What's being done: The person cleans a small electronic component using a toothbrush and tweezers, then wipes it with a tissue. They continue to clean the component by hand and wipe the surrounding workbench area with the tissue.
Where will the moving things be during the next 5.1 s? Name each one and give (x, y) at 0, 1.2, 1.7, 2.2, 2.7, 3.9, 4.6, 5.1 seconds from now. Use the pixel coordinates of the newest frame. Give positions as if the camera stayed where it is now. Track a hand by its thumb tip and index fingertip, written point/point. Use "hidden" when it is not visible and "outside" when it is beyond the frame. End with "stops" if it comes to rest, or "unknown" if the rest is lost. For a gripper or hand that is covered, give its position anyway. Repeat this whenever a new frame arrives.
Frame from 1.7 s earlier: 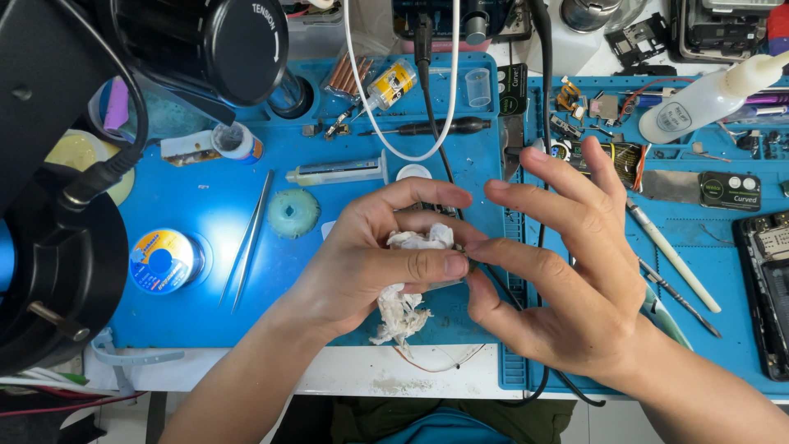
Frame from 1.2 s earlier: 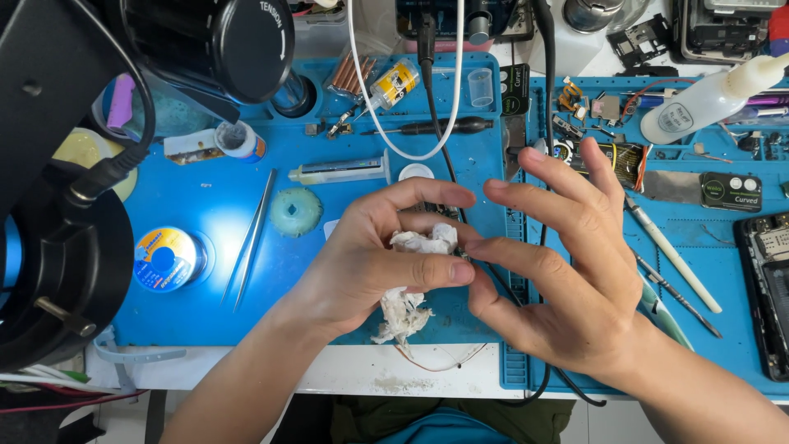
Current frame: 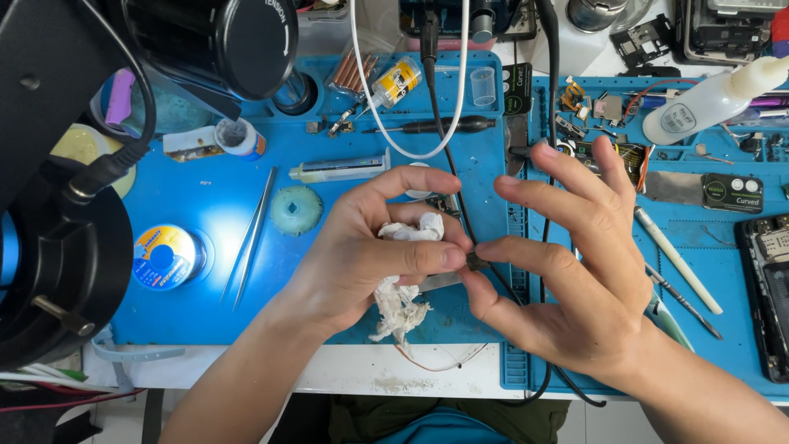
left hand: (455, 255)/(460, 191) (464, 261)/(469, 203) (463, 264)/(469, 205) (460, 258)/(464, 202) (465, 262)/(470, 208) (464, 260)/(464, 206) stops

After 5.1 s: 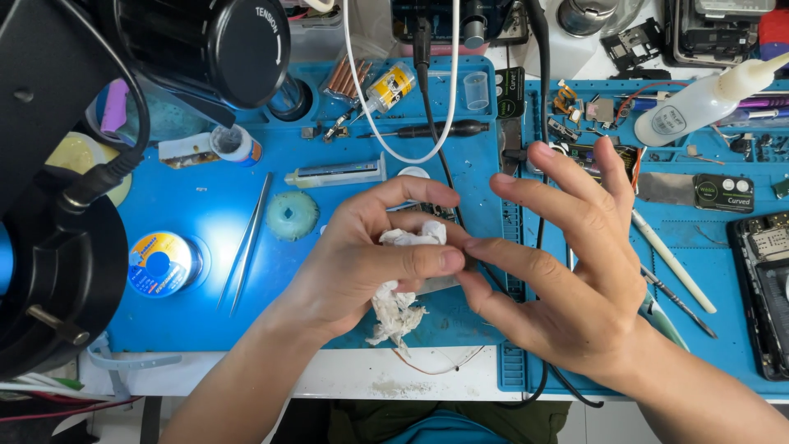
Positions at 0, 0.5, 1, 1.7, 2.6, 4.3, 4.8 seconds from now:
crumpled white tissue: (398, 285) (400, 290) (399, 288) (399, 286) (403, 283) (429, 275) (429, 275)
left hand: (455, 256)/(458, 206) (461, 268)/(465, 214) (457, 260)/(463, 206) (454, 257)/(461, 203) (463, 248)/(455, 208) (447, 129)/(530, 31) unknown
right hand: (462, 262)/(471, 249) (465, 266)/(471, 253) (464, 262)/(469, 252) (467, 258)/(476, 245) (459, 271)/(465, 242) (472, 275)/(440, 267) (477, 267)/(450, 253)

